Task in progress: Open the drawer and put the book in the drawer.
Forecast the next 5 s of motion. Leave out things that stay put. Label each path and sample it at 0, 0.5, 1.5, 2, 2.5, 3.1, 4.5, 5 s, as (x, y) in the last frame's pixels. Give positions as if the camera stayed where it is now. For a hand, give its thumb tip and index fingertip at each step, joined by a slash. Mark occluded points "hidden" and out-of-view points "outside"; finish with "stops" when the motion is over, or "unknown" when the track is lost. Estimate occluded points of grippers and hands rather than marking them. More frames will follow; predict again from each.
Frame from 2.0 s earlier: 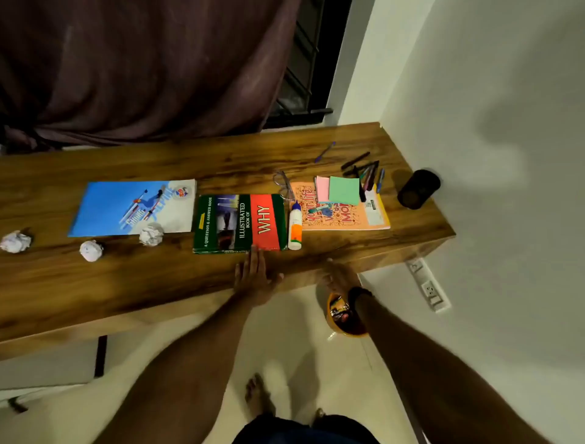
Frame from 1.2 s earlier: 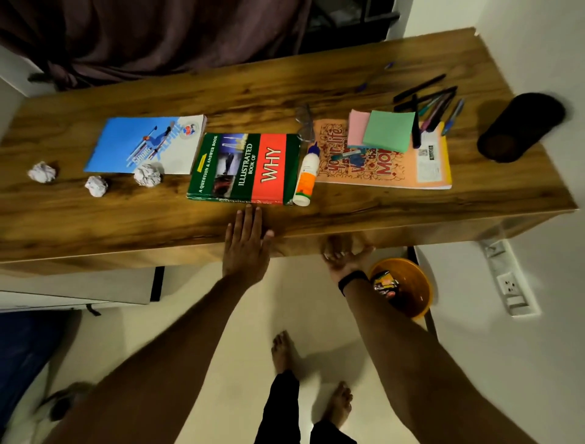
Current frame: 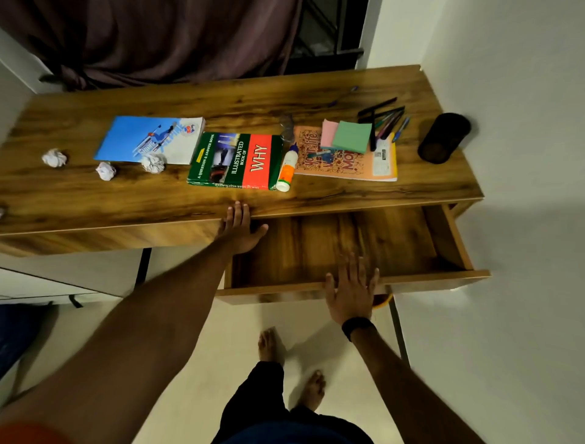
green and red WHY book: (236, 160) (236, 160) (237, 161) (235, 179) (209, 201) (256, 237) (279, 267) (275, 273)
left hand: (266, 225)/(244, 205) (267, 195)/(244, 175) (225, 192)/(192, 189) (208, 199)/(201, 210) (162, 210)/(167, 213) (218, 256)/(202, 259) (227, 310)/(228, 300) (248, 267)/(236, 233)
right hand: (331, 276)/(344, 258) (306, 211)/(324, 186) (266, 189)/(274, 161) (271, 172)/(285, 173) (239, 173)/(256, 152) (289, 226)/(285, 233) (301, 268)/(299, 272) (289, 280)/(301, 257)

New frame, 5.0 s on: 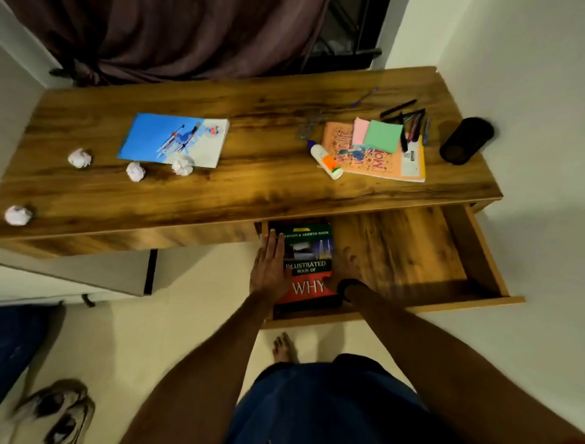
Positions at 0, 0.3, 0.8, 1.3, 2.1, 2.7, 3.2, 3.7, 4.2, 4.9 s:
orange notebook: (374, 154) (374, 154) (372, 151) (356, 156) (352, 163) (324, 182) (316, 185) (334, 192) (376, 176) (388, 225)
green sticky note pad: (383, 136) (383, 136) (383, 136) (383, 136) (407, 135) (402, 140) stops
pink sticky note pad: (361, 131) (361, 131) (361, 131) (361, 131) (380, 126) stops
small green and white eraser: (350, 151) (350, 151) (350, 151) (350, 151) (350, 151) (301, 150) (348, 143) stops
left hand: (290, 266)/(277, 233) (294, 218)/(273, 197) (349, 202)/(325, 181) (360, 181)/(341, 162) (349, 184)/(335, 165) (315, 191)/(300, 180) (315, 193)/(279, 178) (319, 202)/(297, 175) (321, 191)/(302, 179) (359, 238)/(355, 242)
right hand: (321, 276)/(330, 254) (302, 215)/(309, 191) (385, 164)/(396, 154) (378, 179)/(386, 172) (374, 156)/(374, 141) (314, 180)/(309, 159) (343, 163)/(350, 152) (344, 175)/(359, 183) (401, 171)/(408, 165) (422, 230)/(425, 226)

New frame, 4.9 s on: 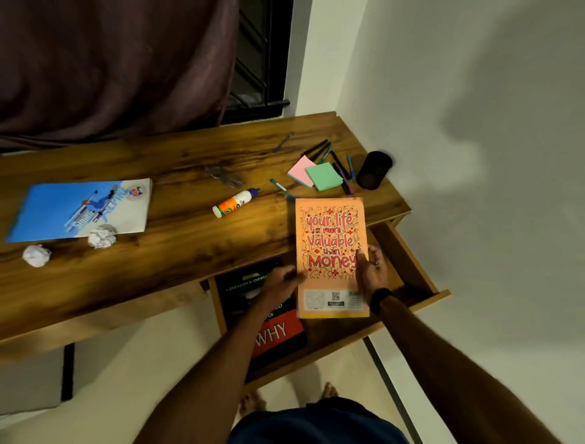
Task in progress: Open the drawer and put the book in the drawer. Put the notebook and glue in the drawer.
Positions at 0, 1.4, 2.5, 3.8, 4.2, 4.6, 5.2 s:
orange notebook: (332, 256) (318, 288) (318, 282) stops
blue and white skier notebook: (82, 211) (82, 211) (82, 211) (147, 222) (150, 247) (159, 283) (315, 322)
left hand: (310, 276)/(307, 280) (318, 347)/(294, 332) (166, 267)/(131, 251) (118, 252)/(102, 241) (121, 283)/(104, 275) (165, 315)/(149, 331) (285, 335)/(268, 338)
right hand: (361, 254)/(363, 250) (343, 297)/(346, 276) (185, 273)/(188, 242) (137, 255)/(175, 231) (154, 281)/(194, 245) (192, 313)/(208, 286) (332, 317)/(324, 309)

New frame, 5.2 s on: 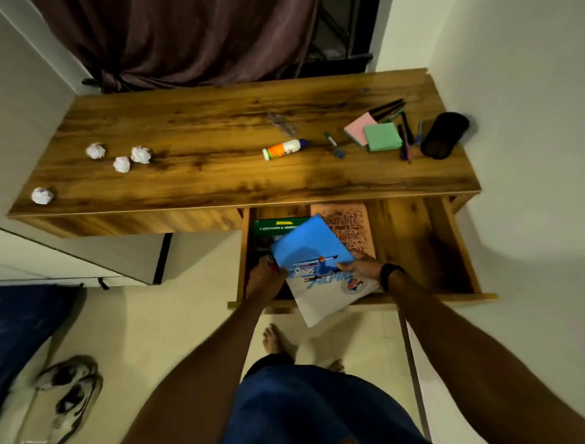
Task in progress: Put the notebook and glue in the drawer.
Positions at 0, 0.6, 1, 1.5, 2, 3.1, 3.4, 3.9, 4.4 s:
blue and white skier notebook: (322, 269) (352, 247) (344, 247) stops
white and orange glue bottle: (283, 149) (283, 149) (283, 149) (283, 149) (283, 149) (283, 149) (283, 149) (283, 149) (295, 154)
left hand: (289, 269)/(276, 268) (317, 290)/(299, 281) (318, 291)/(309, 288) (313, 292)/(299, 286) (287, 285)/(276, 261) (262, 218)/(253, 195) (276, 208)/(263, 188) (274, 168)/(263, 153) (293, 162)/(286, 162)
right hand: (337, 268)/(334, 260) (366, 253)/(374, 237) (357, 267)/(378, 244) (319, 289)/(319, 260) (312, 278)/(317, 250) (288, 219)/(302, 189) (303, 206)/(318, 188) (312, 194)/(316, 181) (312, 195)/(316, 181)

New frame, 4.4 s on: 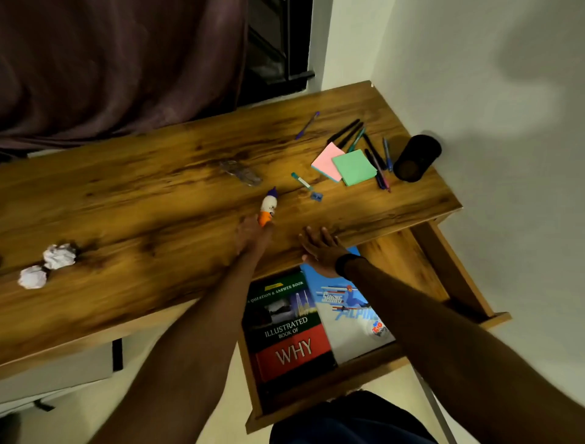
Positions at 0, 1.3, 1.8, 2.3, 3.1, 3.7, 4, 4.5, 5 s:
white and orange glue bottle: (268, 209) (395, 304) (400, 305) stops
small green and white eraser: (301, 180) (301, 180) (301, 180) (301, 180) (301, 180) (301, 180) (301, 190) (391, 253) (377, 264)
left hand: (271, 222)/(260, 221) (379, 350)/(354, 336) (373, 335)/(346, 311) (343, 262)/(314, 238) (297, 217)/(276, 201) (297, 216)/(275, 200) (297, 218)/(275, 201) (298, 223)/(276, 207) (329, 252)/(304, 237)
right hand: (304, 257)/(301, 236) (399, 317)/(402, 303) (398, 301)/(404, 286) (362, 252)/(361, 238) (321, 228)/(329, 199) (317, 186)/(314, 170) (307, 189)/(311, 183) (399, 258)/(402, 259) (385, 263)/(380, 257)

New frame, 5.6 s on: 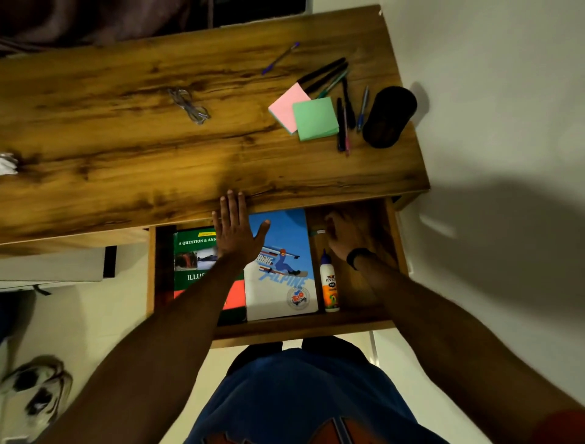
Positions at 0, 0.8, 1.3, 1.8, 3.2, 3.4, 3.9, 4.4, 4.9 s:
green sticky note pad: (315, 119) (315, 119) (315, 119) (315, 119) (315, 119) (310, 122) (296, 136) (289, 143) (280, 162)
pink sticky note pad: (288, 107) (288, 107) (288, 107) (288, 107) (288, 107) (288, 107) (297, 105) (282, 120) (275, 138)
left hand: (266, 221)/(238, 195) (270, 221)/(239, 193) (265, 224)/(239, 196) (241, 213)/(222, 185) (256, 163)/(230, 138) (263, 150)/(240, 124) (291, 112)/(269, 104) (268, 135)/(256, 134) (254, 173)/(254, 168)
right hand: (329, 231)/(326, 220) (319, 243)/(320, 239) (293, 200)/(297, 182) (263, 199)/(281, 175) (278, 150)/(310, 121) (281, 150)/(307, 124) (282, 148)/(313, 124) (277, 157)/(309, 125) (276, 157)/(302, 159)

